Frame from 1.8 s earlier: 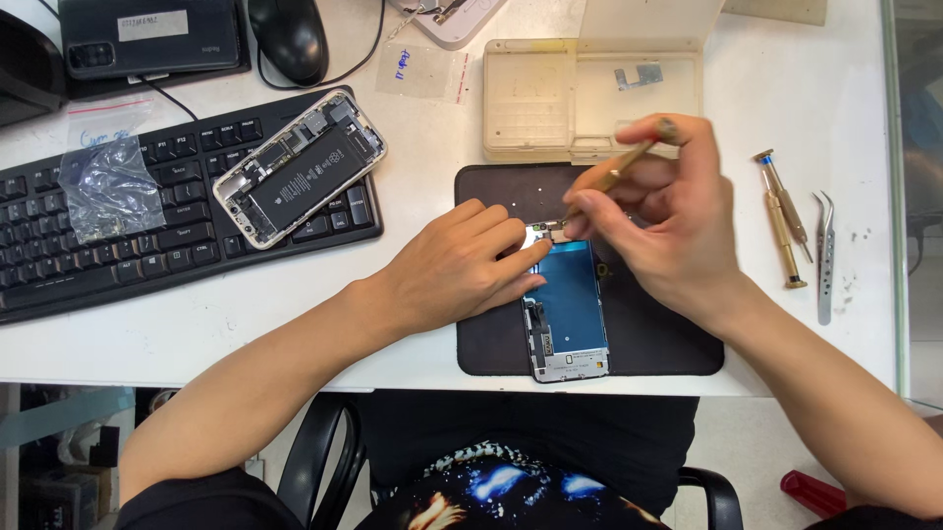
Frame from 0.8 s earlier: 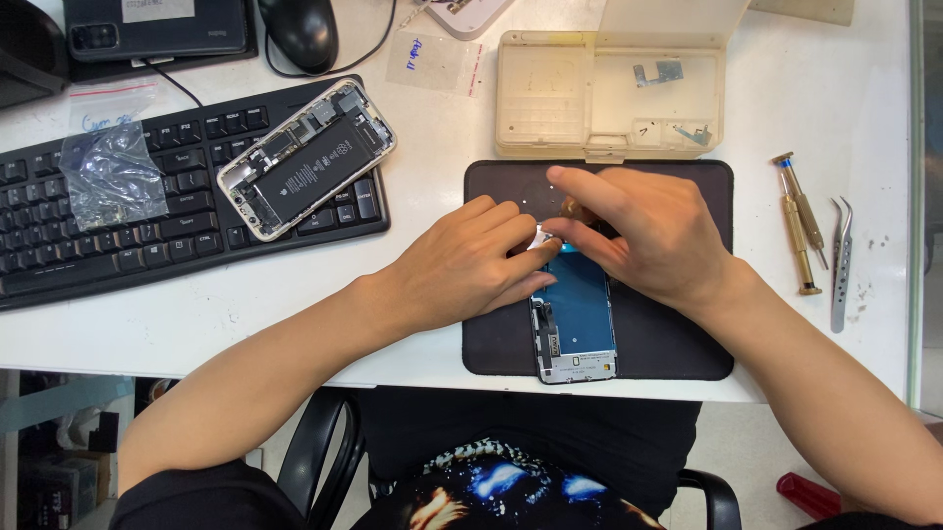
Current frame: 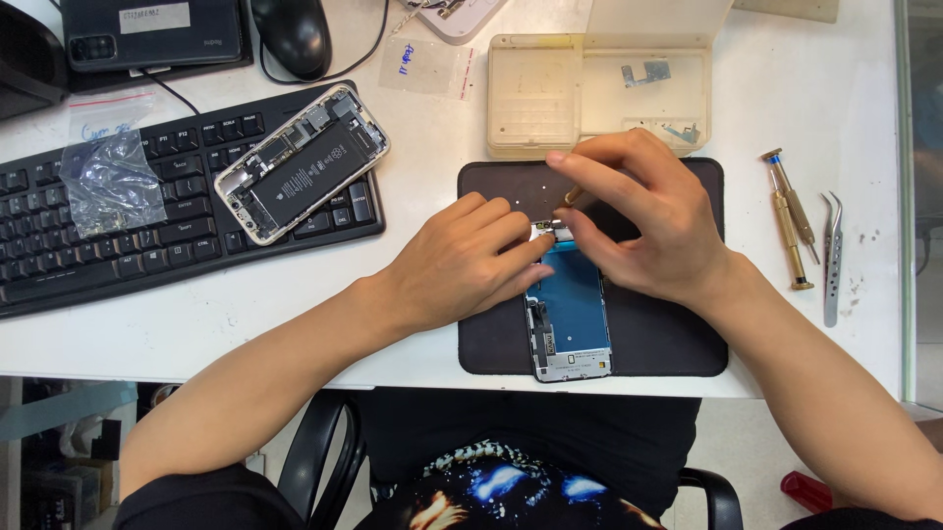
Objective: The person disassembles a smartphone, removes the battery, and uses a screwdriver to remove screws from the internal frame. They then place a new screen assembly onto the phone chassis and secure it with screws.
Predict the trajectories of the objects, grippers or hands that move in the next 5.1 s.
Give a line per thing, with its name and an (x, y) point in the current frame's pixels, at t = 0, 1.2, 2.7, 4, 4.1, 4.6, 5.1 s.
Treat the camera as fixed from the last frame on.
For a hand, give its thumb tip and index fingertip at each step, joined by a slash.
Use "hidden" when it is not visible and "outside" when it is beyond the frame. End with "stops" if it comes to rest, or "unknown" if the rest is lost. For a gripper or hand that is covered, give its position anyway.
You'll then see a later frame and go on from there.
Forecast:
gold screwdriver with red collar: (572, 197) (642, 135) (648, 211) (602, 260) stops
left hand: (543, 276)/(540, 246) (532, 199)/(530, 187) (556, 241)/(555, 228) stops
right hand: (563, 216)/(552, 158) (631, 152)/(678, 52) (617, 224)/(615, 202) (634, 238)/(607, 218) (632, 235)/(605, 217) stops

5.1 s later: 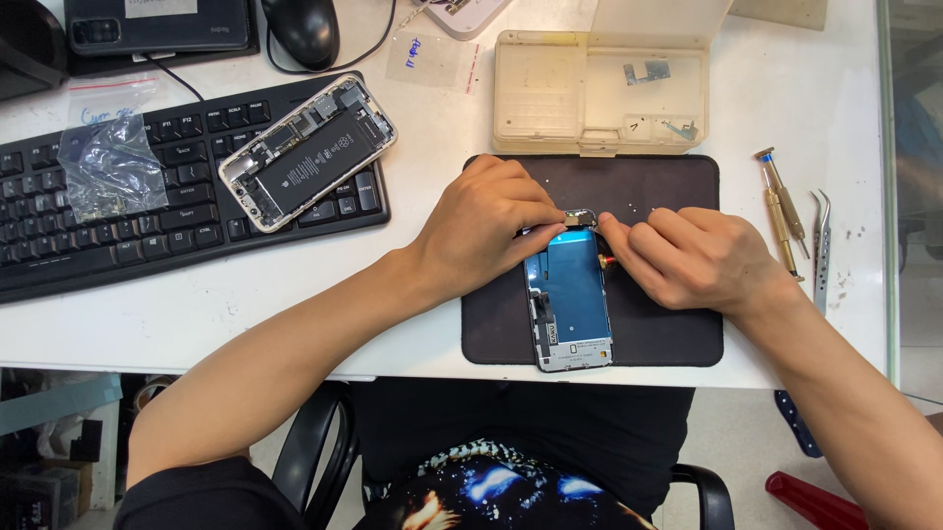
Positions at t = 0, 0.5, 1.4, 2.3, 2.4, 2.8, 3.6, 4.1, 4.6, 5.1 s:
gold screwdriver with red collar: (607, 261) (607, 266) (606, 268) (867, 205) (869, 218) (859, 246) stops
curved metal tweezers: (822, 255) (822, 255) (822, 255) (822, 255) (822, 255) (841, 267) (609, 240) (604, 237) (598, 241) (590, 254)
right hand: (634, 228)/(607, 215) (621, 228)/(608, 216) (626, 226)/(607, 217) (858, 221)/(878, 220) (846, 229)/(861, 228) (807, 238)/(827, 232) (640, 261)/(620, 230) (634, 254)/(614, 227) (625, 259)/(605, 235) (617, 269)/(598, 248)

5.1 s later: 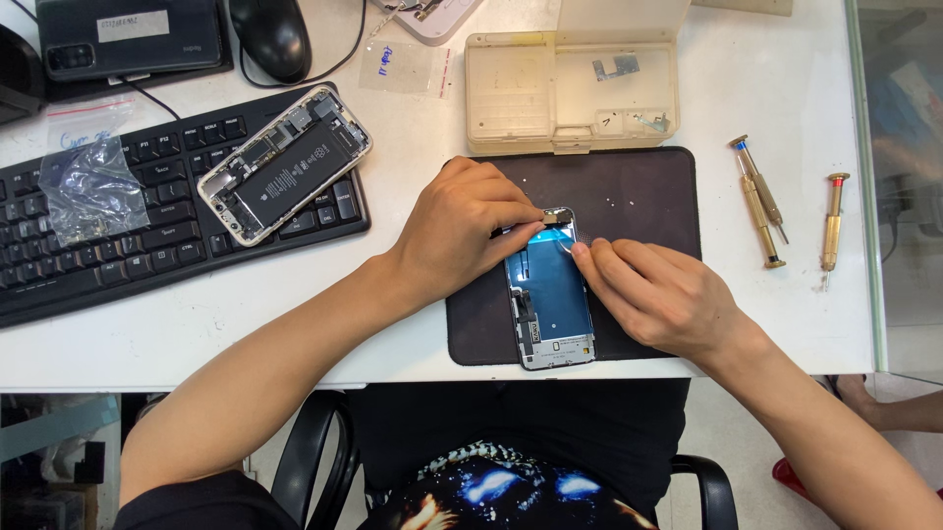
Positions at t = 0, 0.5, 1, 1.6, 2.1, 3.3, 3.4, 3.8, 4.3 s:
curved metal tweezers: (572, 252) (583, 294) (625, 250) (602, 290) (623, 325) (689, 373) (689, 376) (703, 424) (847, 355)
blue protective film: (554, 283) (554, 283) (554, 283) (550, 288) (551, 300) (587, 328) (587, 332) (594, 362) (720, 320)
right hand: (599, 265)/(577, 245) (612, 312)/(590, 289) (586, 253)/(593, 223) (571, 283)/(572, 270) (585, 316)/(586, 302) (643, 351)/(647, 337) (647, 349)/(651, 335) (649, 395)/(658, 377) (797, 347)/(800, 333)

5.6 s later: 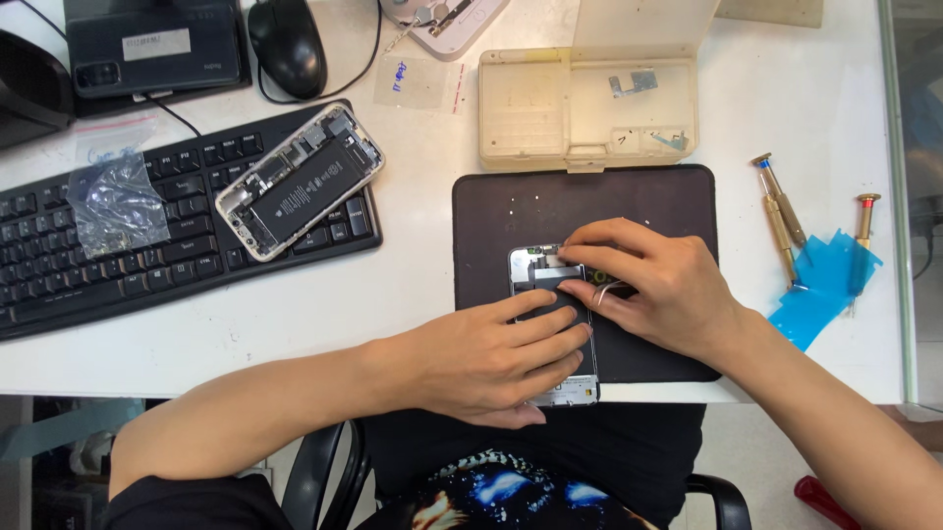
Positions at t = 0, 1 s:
left hand: (536, 421)/(566, 355) (545, 325)/(549, 266)

